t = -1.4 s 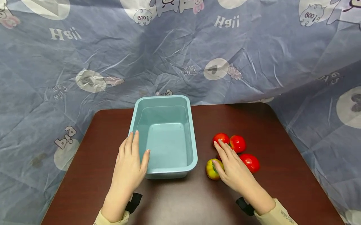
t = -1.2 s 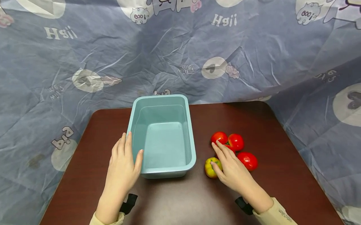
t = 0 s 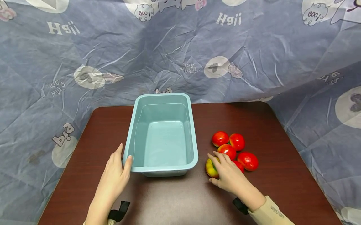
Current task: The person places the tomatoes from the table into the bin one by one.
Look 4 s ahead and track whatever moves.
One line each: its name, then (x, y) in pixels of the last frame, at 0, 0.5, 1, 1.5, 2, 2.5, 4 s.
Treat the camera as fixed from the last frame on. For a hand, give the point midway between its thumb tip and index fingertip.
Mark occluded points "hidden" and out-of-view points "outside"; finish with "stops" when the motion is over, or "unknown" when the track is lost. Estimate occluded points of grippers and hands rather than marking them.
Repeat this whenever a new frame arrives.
light blue plastic bin: (162, 134) (163, 134) (162, 134) (162, 134) (162, 134) (162, 135) (171, 144)
red and yellow tomato: (214, 167) (214, 167) (214, 167) (213, 167) (211, 168) (211, 168) (223, 137)
left hand: (130, 150) (131, 153) (131, 152) (132, 152) (131, 152) (131, 155) (139, 166)
right hand: (213, 167) (214, 168) (213, 169) (213, 170) (211, 170) (210, 170) (223, 136)

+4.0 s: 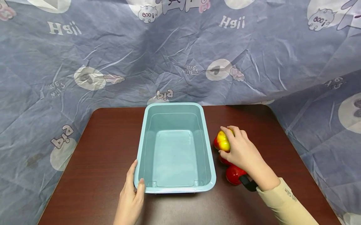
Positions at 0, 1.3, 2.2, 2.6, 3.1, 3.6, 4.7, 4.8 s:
red and yellow tomato: (227, 141) (205, 134) (198, 138) (196, 139) (196, 140) (197, 140) (163, 179) (163, 179)
right hand: (226, 140) (204, 132) (197, 138) (195, 139) (195, 140) (195, 140) (227, 143) (229, 146)

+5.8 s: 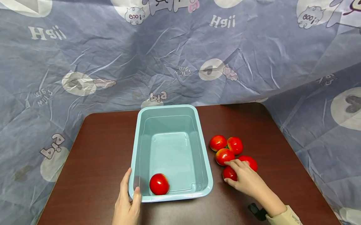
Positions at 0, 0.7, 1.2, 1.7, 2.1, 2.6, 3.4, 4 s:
red and yellow tomato: (231, 176) (227, 181) (225, 184) (224, 176) (221, 158) (205, 150) (190, 155) (183, 162)
right hand: (230, 172) (228, 181) (226, 183) (224, 173) (223, 154) (213, 142) (197, 145) (190, 152)

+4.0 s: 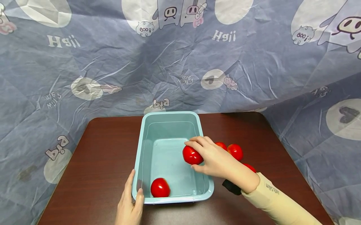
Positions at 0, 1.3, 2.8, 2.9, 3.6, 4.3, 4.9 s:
red and yellow tomato: (193, 154) (162, 166) stops
right hand: (193, 155) (200, 153) (227, 159) (227, 159) (227, 161) (227, 163) (226, 165)

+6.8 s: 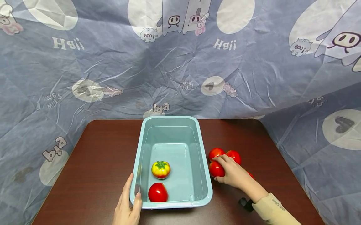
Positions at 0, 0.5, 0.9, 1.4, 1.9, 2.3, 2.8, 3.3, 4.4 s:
red and yellow tomato: (218, 169) (218, 162) (219, 160) (219, 156) (217, 152) (216, 149) (214, 148) (207, 147) (191, 155)
right hand: (219, 169) (220, 162) (221, 160) (221, 155) (219, 150) (218, 148) (215, 147) (208, 147) (192, 154)

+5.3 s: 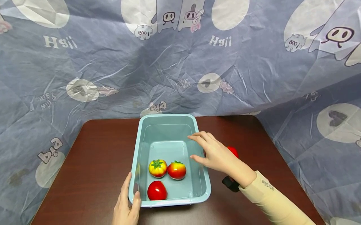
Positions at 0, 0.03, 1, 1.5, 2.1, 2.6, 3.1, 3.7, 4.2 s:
right hand: (194, 147) (195, 146) (221, 151) (226, 156) (231, 162) (233, 165) (235, 168) (237, 169) (239, 173)

